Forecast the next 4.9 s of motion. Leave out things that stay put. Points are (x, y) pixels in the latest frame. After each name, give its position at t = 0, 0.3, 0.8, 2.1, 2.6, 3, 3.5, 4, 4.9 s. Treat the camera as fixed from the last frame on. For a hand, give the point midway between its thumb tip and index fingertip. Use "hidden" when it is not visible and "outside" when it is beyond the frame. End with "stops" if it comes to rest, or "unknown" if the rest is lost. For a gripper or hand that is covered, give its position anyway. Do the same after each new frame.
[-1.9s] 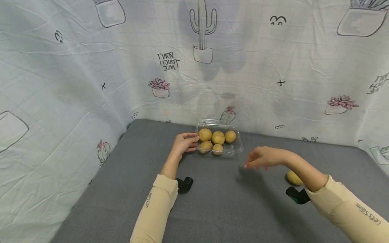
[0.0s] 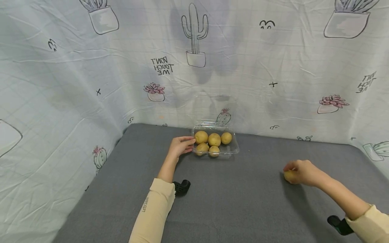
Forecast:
round yellow fruit: (291, 175) (289, 174) (284, 172) (228, 139) (224, 144) (223, 146) stops
left hand: (193, 139) (193, 139) (193, 139) (193, 139) (193, 139) (193, 139) (193, 139) (193, 138) (190, 130)
right hand: (287, 177) (286, 178) (280, 174) (223, 141) (219, 145) (219, 148) (220, 148) (219, 144) (237, 116)

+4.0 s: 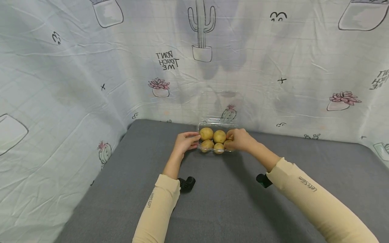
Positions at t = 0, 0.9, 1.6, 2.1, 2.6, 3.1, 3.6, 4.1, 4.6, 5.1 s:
left hand: (198, 135) (195, 127) (198, 98) (199, 108) (197, 138) (197, 143) stops
right hand: (225, 142) (243, 113) (240, 102) (246, 110) (246, 141) (246, 146) (242, 149) stops

